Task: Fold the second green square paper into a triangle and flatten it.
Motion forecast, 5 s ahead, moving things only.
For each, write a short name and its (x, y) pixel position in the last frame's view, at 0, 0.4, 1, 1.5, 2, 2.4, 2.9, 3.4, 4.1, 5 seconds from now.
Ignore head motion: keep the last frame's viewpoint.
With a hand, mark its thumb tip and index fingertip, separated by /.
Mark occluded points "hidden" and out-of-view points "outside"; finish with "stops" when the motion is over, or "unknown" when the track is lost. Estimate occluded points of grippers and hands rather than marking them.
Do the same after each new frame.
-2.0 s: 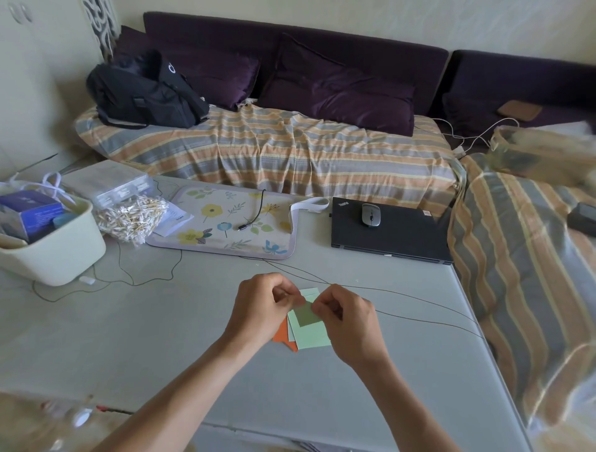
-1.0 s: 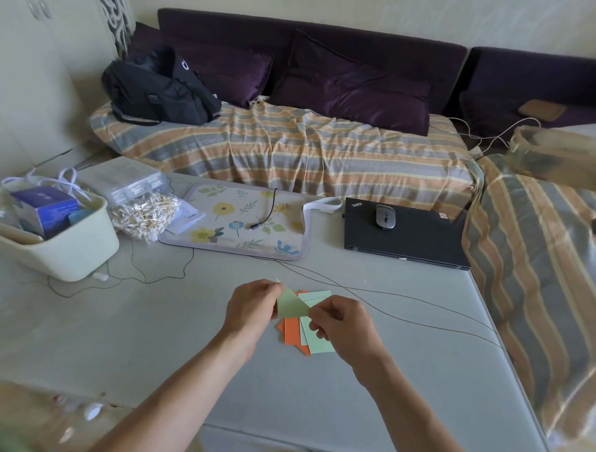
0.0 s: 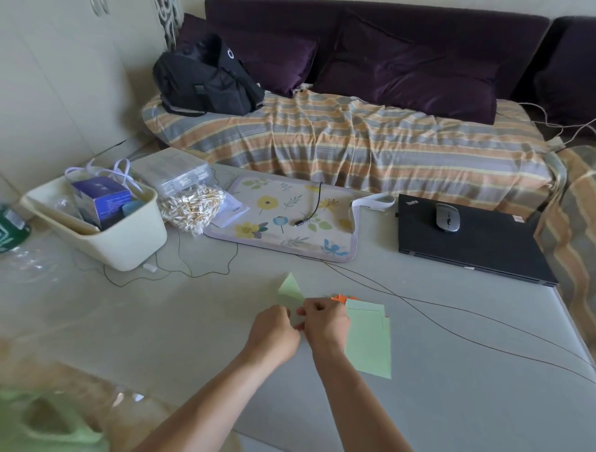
light green paper: (368, 344) (368, 344) (363, 340) (364, 348) (400, 352) (402, 346) (381, 352) (382, 368) (396, 366) (375, 359)
left hand: (287, 326)/(287, 328) (284, 328)/(285, 324) (317, 342)/(320, 351) (347, 333)/(341, 349) (369, 329)/(376, 339) (372, 321)/(368, 319) (380, 322)/(380, 330) (365, 344)/(394, 348) (387, 320)/(391, 339) (392, 354)/(384, 355)
right hand: (314, 313)/(301, 318) (358, 318)/(347, 305) (366, 341)/(377, 331) (374, 341)/(382, 333) (418, 346)/(425, 349) (429, 340)/(424, 339) (394, 352)/(392, 346) (421, 361)/(391, 336) (406, 350)/(409, 345) (406, 354)/(409, 357)

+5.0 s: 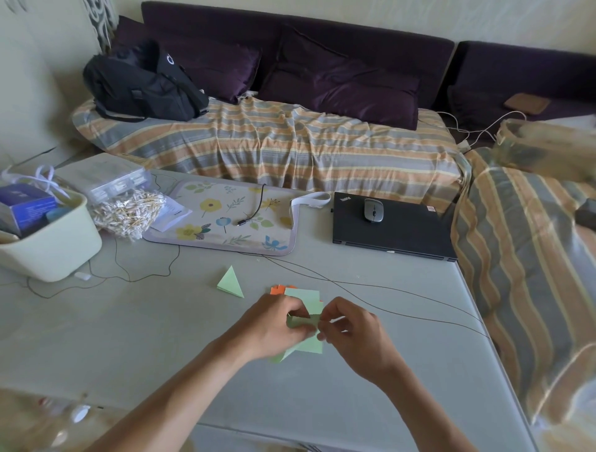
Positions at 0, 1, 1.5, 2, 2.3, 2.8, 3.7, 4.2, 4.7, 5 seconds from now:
light green paper: (298, 331) (305, 320) (310, 317) (313, 314) (313, 314) (313, 315) (313, 318) stops
left hand: (314, 325)/(307, 327) (314, 304)/(322, 301) (317, 296)/(323, 292) (320, 296)/(323, 287) (320, 296)/(322, 284) (318, 296)/(323, 285) (321, 295)/(325, 287) (324, 294)/(324, 291) (319, 295)/(319, 291) (320, 298)/(318, 292)
right hand: (326, 325)/(327, 326) (333, 306)/(337, 312) (328, 302)/(324, 310) (335, 293)/(332, 306) (340, 291)/(335, 299) (343, 288)/(337, 299) (330, 297)/(325, 306) (327, 297)/(325, 310) (342, 290)/(338, 300) (345, 288)/(339, 298)

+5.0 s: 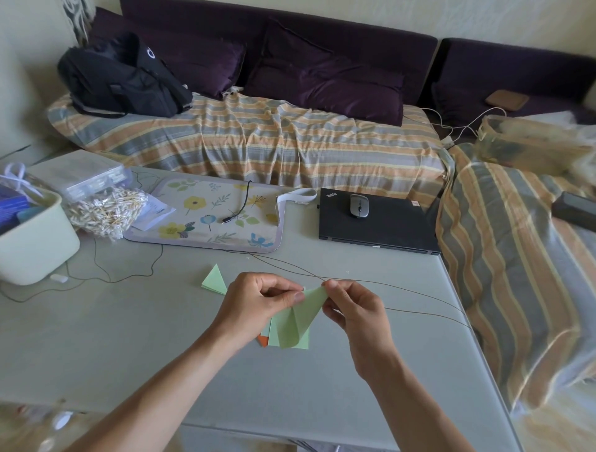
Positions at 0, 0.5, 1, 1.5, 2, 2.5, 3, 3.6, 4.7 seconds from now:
light green paper: (297, 316) (297, 316) (296, 315) (297, 320) (283, 344) (287, 345) (308, 323) (308, 322) (300, 299)
left hand: (303, 293)/(302, 288) (303, 290)/(301, 287) (301, 291)/(299, 287) (302, 295)/(301, 295) (298, 292)/(295, 298) (300, 296)/(296, 303) (305, 304)/(306, 297) (304, 305)/(306, 296) (292, 289)/(290, 284)
right hand: (329, 283)/(323, 293) (323, 285)/(319, 296) (315, 291)/(313, 303) (308, 301)/(311, 313) (293, 321)/(291, 329) (292, 310)/(295, 326) (319, 292)/(315, 309) (328, 289)/(325, 295) (311, 299)/(307, 307)

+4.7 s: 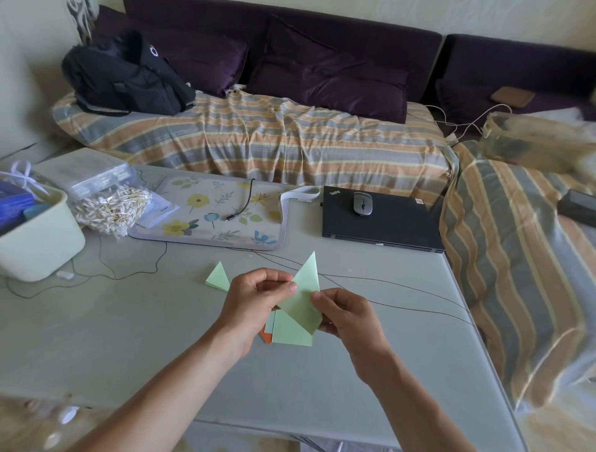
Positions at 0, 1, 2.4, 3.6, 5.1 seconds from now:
light green paper: (304, 296) (295, 295) (299, 300) (302, 294) (306, 326)
left hand: (296, 286)/(294, 281) (294, 291)/(296, 287) (288, 288)/(287, 291) (285, 289)/(289, 281) (297, 293)/(299, 298)
right hand: (315, 296)/(311, 304) (310, 290)/(307, 294) (298, 314)/(304, 309) (315, 300)/(312, 290) (303, 294)/(302, 308)

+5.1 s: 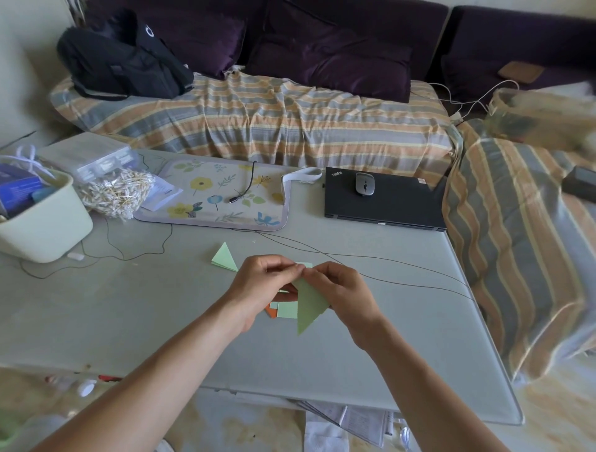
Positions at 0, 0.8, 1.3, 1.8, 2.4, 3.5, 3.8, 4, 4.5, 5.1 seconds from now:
light green paper: (310, 299) (297, 283) (308, 297) (309, 294) (308, 296) (314, 300) (306, 290) (309, 288) (308, 287) (310, 296)
left hand: (301, 268)/(303, 273) (285, 255)/(287, 261) (302, 271)/(298, 267) (302, 270)/(294, 269) (308, 271)/(305, 269) (310, 272)/(305, 283) (293, 270)/(299, 280) (306, 282)/(301, 267) (297, 286)/(289, 269) (292, 289)/(300, 281)
right hand: (306, 269)/(306, 283) (312, 277)/(308, 282) (308, 276)/(308, 281) (310, 275)/(311, 280) (309, 273)/(307, 280) (310, 271)/(308, 278) (311, 272)/(310, 278) (317, 272)/(314, 275) (320, 273)/(314, 274) (311, 272)/(304, 278)

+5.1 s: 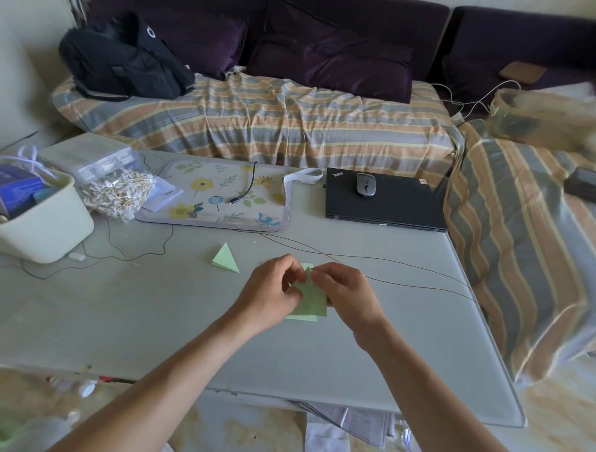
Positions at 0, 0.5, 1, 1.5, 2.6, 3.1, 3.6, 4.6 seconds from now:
light green paper: (311, 297) (305, 306) (299, 315) (303, 314) (310, 311) stops
left hand: (293, 290)/(301, 282) (296, 278)/(304, 275) (294, 281)/(300, 287) (295, 280)/(299, 287) (292, 277)/(298, 280) (291, 279)/(296, 285) (293, 287)/(297, 288) (287, 285)/(295, 279)
right hand: (312, 273)/(305, 279) (310, 278)/(308, 280) (306, 286)/(309, 287) (311, 283)/(310, 288) (302, 281)/(307, 285) (307, 288)/(306, 285) stops

